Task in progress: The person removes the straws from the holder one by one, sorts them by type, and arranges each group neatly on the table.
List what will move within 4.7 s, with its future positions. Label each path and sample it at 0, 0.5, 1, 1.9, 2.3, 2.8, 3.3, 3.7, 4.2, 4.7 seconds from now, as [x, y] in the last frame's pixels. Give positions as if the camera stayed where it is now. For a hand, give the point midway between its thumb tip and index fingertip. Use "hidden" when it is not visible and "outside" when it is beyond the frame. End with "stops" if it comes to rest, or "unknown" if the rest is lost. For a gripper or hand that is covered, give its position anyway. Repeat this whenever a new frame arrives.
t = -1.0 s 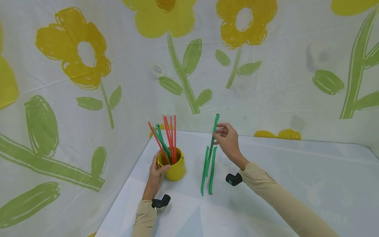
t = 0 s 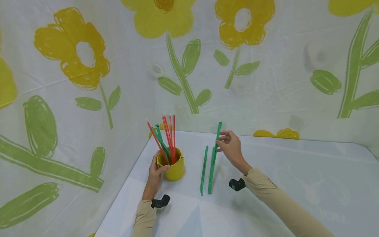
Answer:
green wrapped straw: [216, 153] [217, 156] [219, 159] [222, 167] [222, 167] [221, 169] stops
right hand: [217, 137] [219, 140] [221, 142] [224, 149] [224, 151] [222, 154] [222, 156] stops

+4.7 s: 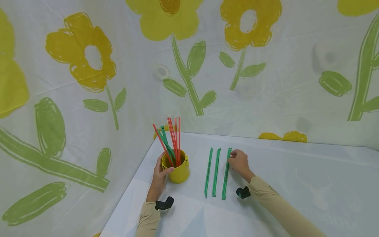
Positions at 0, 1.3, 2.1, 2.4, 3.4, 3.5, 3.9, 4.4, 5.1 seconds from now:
right hand: [230, 158] [211, 146] [196, 142] [191, 142] [176, 140] [174, 141] [169, 141] [165, 145] [165, 147]

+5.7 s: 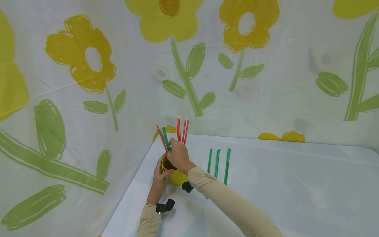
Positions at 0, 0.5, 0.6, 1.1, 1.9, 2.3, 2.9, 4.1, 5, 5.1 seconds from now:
green wrapped straw: [169, 150] [171, 147] [171, 145] [174, 138] [185, 135] [192, 137] [202, 141] [221, 152] [229, 158] [229, 159]
right hand: [166, 148] [167, 142] [167, 140] [171, 133] [181, 127] [189, 129] [200, 133] [219, 143] [228, 149] [229, 149]

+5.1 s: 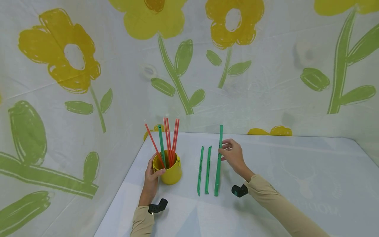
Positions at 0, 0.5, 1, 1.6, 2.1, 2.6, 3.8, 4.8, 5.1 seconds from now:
green wrapped straw: [220, 156] [223, 159] [225, 165] [226, 169] stops
right hand: [219, 146] [223, 149] [225, 154] [227, 160] [227, 162] [227, 159] [208, 149] [190, 146] [185, 145]

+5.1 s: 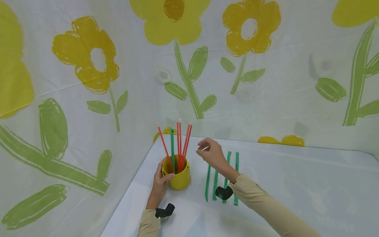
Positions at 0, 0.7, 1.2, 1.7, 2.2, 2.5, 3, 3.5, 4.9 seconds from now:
green wrapped straw with dark tip: [173, 153] [173, 153] [173, 153] [170, 155] [168, 156] [167, 154] [168, 140] [176, 118] [221, 134]
right hand: [196, 149] [183, 144] [172, 143] [167, 144] [164, 146] [164, 143] [167, 128] [177, 108] [222, 117]

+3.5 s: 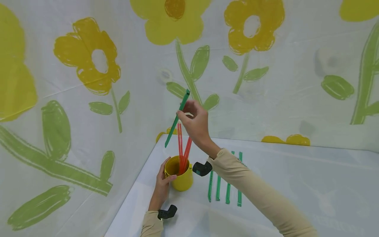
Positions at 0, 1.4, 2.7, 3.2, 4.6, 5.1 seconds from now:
green wrapped straw with dark tip: [177, 118] [225, 134] [247, 156] [253, 169] [252, 180] [253, 181]
right hand: [178, 109] [225, 117] [247, 135] [253, 149] [251, 164] [250, 162]

